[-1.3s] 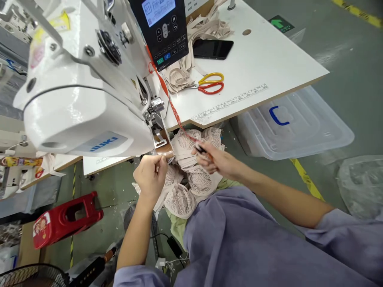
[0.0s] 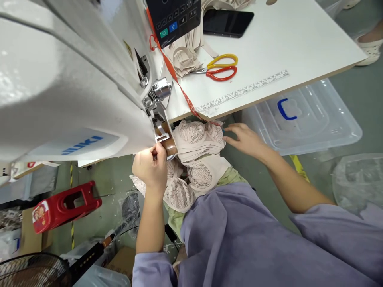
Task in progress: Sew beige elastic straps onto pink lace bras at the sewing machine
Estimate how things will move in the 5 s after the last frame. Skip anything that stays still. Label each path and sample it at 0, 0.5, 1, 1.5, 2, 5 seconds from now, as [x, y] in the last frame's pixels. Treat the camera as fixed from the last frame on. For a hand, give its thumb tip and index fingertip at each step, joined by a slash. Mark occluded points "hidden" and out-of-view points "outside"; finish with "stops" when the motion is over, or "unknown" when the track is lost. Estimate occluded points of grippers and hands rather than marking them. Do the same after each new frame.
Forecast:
pink lace bra with beige straps: [176, 191] [176, 191] [176, 191] [176, 191] [165, 187] [168, 172]
left hand: [156, 143]/[159, 160] [157, 142]/[159, 160] [157, 141]/[157, 150] [157, 170]/[156, 160] [168, 187]/[170, 187] [158, 162]/[159, 151]
right hand: [223, 138]/[223, 131] [219, 139]/[218, 133] [164, 139]/[155, 140] [164, 131]/[165, 136] [164, 2]/outside unknown

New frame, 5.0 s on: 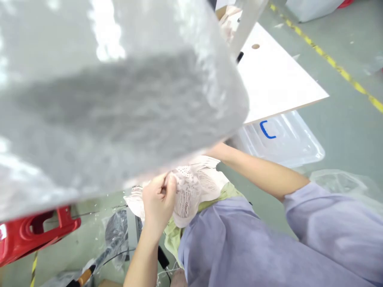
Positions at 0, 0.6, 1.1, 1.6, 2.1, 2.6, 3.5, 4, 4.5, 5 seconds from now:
pink lace bra with beige straps: [187, 190] [297, 260] [199, 200] [196, 194] [191, 190] [191, 191] [189, 192] [196, 186] [196, 185] [201, 181]
left hand: [172, 177]/[171, 165] [264, 225]/[262, 239] [186, 187]/[182, 169] [175, 174]/[181, 164] [171, 173]/[177, 165] [172, 173]/[178, 166] [174, 172]/[180, 165] [174, 176]/[179, 168] [178, 176]/[183, 169] [187, 174]/[191, 169]

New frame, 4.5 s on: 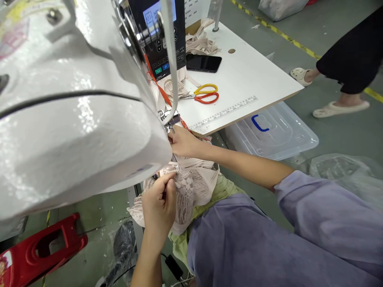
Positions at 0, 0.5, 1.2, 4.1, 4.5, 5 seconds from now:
pink lace bra with beige straps: [189, 187] [192, 184] [198, 193] [185, 179] [187, 181] [189, 178]
left hand: [170, 181]/[175, 174] [178, 179]/[182, 173] [178, 191]/[177, 194] [158, 180]/[151, 171] [157, 174]/[157, 176] [164, 172]/[157, 174]
right hand: [162, 145]/[160, 143] [166, 144]/[166, 142] [180, 149]/[186, 153] unknown

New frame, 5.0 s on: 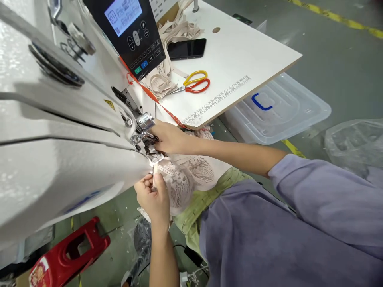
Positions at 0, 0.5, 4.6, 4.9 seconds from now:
pink lace bra with beige straps: [183, 177] [190, 188] [201, 215] [197, 214]
left hand: [156, 175]/[151, 177] [173, 181]/[176, 179] unknown
right hand: [155, 143]/[147, 140] [155, 146]/[157, 145] [192, 210]/[188, 206] [181, 203]/[176, 205]

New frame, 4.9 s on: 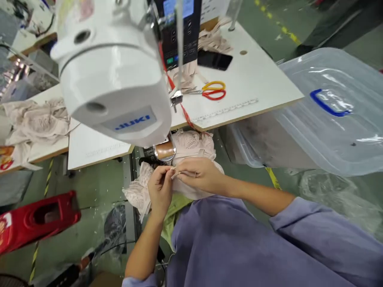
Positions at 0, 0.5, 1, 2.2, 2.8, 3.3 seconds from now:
pink lace bra with beige straps: [189, 186] [186, 179] [185, 179] [177, 168] [178, 162] [184, 155]
left hand: [171, 168]/[175, 169] [171, 174]/[174, 172] [172, 172]/[174, 169] [155, 161]/[162, 152] [158, 160]/[164, 150] [159, 155]/[162, 148]
right hand: [179, 173]/[174, 174] [177, 167]/[176, 172] [179, 170]/[179, 177] [167, 150]/[166, 148] [175, 152]/[169, 140] [170, 138]/[162, 136]

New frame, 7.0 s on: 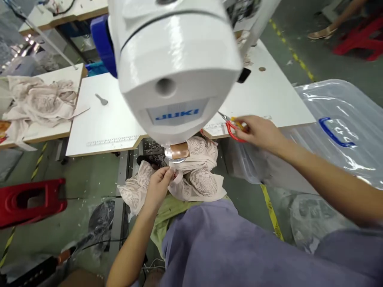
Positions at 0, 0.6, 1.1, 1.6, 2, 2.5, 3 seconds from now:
red and yellow handled scissors: [235, 127] [197, 180] [198, 183] [202, 182] [223, 119] [232, 100] [232, 100]
pink lace bra with beige straps: [193, 183] [183, 188] [183, 187] [182, 183] [193, 180] [202, 181] [198, 158]
left hand: [173, 168]/[177, 171] [173, 173]/[178, 176] [173, 169]/[176, 175] [169, 167]/[172, 173] [166, 170]/[171, 166] [196, 177]/[191, 186] [180, 160]/[181, 153]
right hand: [233, 132]/[231, 124] [199, 183]/[191, 173] [199, 192]/[192, 176] [203, 184]/[196, 174] [224, 124]/[223, 117] unknown

